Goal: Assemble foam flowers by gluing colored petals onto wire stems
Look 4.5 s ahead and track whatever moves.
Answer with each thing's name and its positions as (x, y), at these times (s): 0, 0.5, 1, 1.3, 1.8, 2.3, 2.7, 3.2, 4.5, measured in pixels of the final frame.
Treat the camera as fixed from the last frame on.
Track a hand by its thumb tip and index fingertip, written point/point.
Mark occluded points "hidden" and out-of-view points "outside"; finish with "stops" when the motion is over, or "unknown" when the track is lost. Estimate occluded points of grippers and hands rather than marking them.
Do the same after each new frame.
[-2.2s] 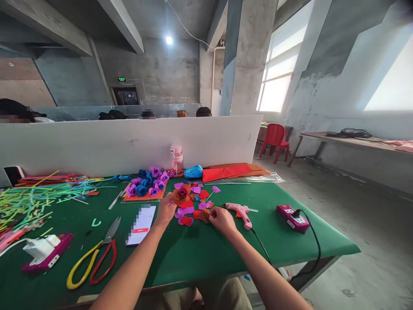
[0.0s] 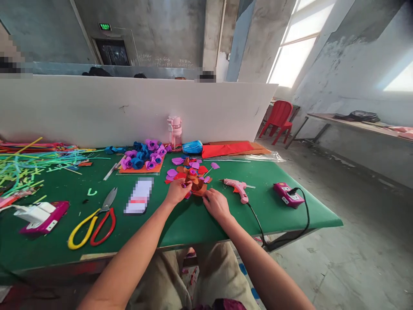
brown flower with purple center on a stem: (192, 177) (188, 177) (205, 189) (197, 184) (197, 185) (201, 191) stops
pink hot glue gun: (237, 187) (237, 187) (237, 187) (237, 187) (240, 188) (243, 184) (230, 204) (210, 208) (207, 209)
single brown petal: hidden (206, 192) (202, 209) (208, 194) (194, 203) (193, 208) (194, 209) (193, 211) (191, 211)
left hand: (191, 185)/(192, 187) (198, 184)/(197, 188) (204, 204)/(204, 201) (208, 195)/(203, 193) (197, 199)/(198, 195) (196, 204)/(195, 204) (194, 204)/(195, 205) stops
right hand: (206, 199)/(205, 201) (211, 198)/(211, 199) (205, 203)/(206, 199) (209, 199)/(213, 199) (241, 192)/(243, 193) (244, 194)/(248, 191) (226, 209)/(226, 214) (209, 218)/(206, 212) (206, 218)/(203, 211)

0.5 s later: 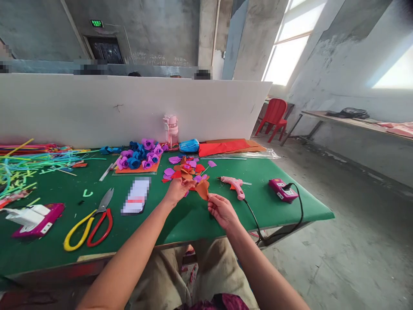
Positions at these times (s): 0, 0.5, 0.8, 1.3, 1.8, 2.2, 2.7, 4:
brown flower with purple center on a stem: (185, 175) (202, 186) (194, 182) (194, 182) (198, 188) stops
pink hot glue gun: (234, 183) (234, 183) (234, 183) (236, 184) (239, 180) (225, 200) (206, 205) (202, 205)
single brown petal: (203, 189) (199, 206) (205, 191) (191, 200) (190, 205) (192, 206) (190, 208) (189, 209)
left hand: (195, 182)/(194, 185) (201, 200)/(201, 198) (205, 192)/(200, 190) (195, 196)/(195, 193) (194, 201)/(192, 201) (191, 202)/(192, 203) stops
right hand: (208, 195)/(208, 196) (202, 199)/(203, 195) (206, 195)/(210, 196) (237, 188)/(239, 190) (240, 190)/(244, 187) (223, 205)/(222, 210) (206, 214)/(203, 209) (203, 214)/(200, 208)

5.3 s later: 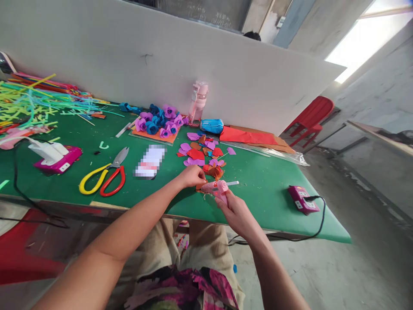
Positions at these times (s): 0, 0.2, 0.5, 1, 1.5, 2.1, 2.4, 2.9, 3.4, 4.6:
pink hot glue gun: (217, 189) (218, 189) (219, 189) (221, 189) (224, 189) (228, 189) (224, 189) (223, 189) (228, 189) (217, 189)
right hand: (218, 198)/(215, 192) (218, 197)/(215, 193) (220, 198)/(217, 195) (222, 198)/(219, 195) (224, 198)/(221, 195) (228, 199)/(225, 195) (224, 198)/(221, 196) (223, 199)/(220, 196) (228, 198)/(225, 196) (218, 198)/(217, 199)

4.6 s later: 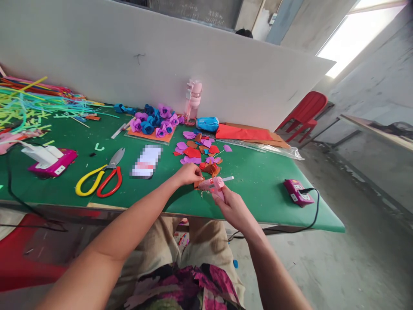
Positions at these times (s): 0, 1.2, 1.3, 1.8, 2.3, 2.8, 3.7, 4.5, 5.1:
brown flower with purple center on a stem: (212, 170) (208, 153) (211, 147) (197, 143) (197, 142) (197, 134) (201, 146) (207, 140) (210, 142)
pink hot glue gun: (214, 185) (247, 177) (245, 175) (247, 179) stops
single brown petal: (198, 183) (205, 176) (208, 169) (194, 159) (195, 160) (203, 150) (216, 144) stops
left hand: (203, 180)/(200, 181) (211, 168)/(206, 170) (213, 162)/(208, 164) (198, 151)/(196, 154) (199, 150)/(198, 153) (196, 143)/(195, 147) (196, 146)/(197, 148) (207, 152)/(203, 153) (209, 155)/(206, 155)
right hand: (214, 194)/(214, 195) (250, 178)/(251, 187) (250, 176)/(252, 186) (204, 149)/(199, 155) (200, 151)/(196, 156) (209, 150)/(205, 152) (220, 143)/(214, 145) (220, 144)/(212, 147) (218, 145)/(211, 145)

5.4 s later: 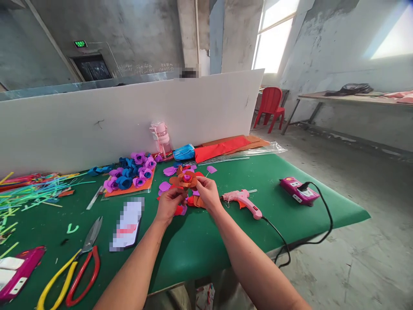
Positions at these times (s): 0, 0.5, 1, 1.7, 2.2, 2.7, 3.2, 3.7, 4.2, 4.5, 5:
brown flower with purple center on a stem: (185, 179) (185, 182) (185, 183) (186, 184) (182, 180) (180, 179) (179, 179) (179, 179) (178, 179) (176, 181) (181, 181)
right hand: (192, 180)/(187, 181) (190, 180)/(185, 180) (194, 176)/(188, 180) (197, 175)/(190, 178) (197, 174)/(189, 178) (191, 183)/(187, 181) (186, 183)/(183, 182) (185, 184)/(181, 183) (183, 188)/(178, 184) (179, 190)/(178, 186) (185, 183)/(182, 182)

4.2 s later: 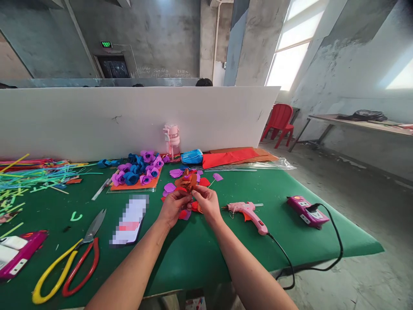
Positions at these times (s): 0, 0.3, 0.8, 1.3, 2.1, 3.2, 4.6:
brown flower with purple center on a stem: (187, 182) (186, 183) (190, 183) (181, 189) (184, 184) (183, 185) (177, 185)
left hand: (193, 197)/(191, 195) (193, 196)/(191, 196) (192, 194)/(191, 194) (174, 181)/(183, 185) (185, 190)/(186, 188) (186, 190)/(186, 187) (184, 190)/(182, 186)
right hand: (192, 190)/(187, 186) (187, 193)/(186, 189) (194, 187)/(191, 185) (189, 191)/(188, 194) (191, 189)/(191, 189) (188, 192)/(189, 193) (189, 194)/(187, 195)

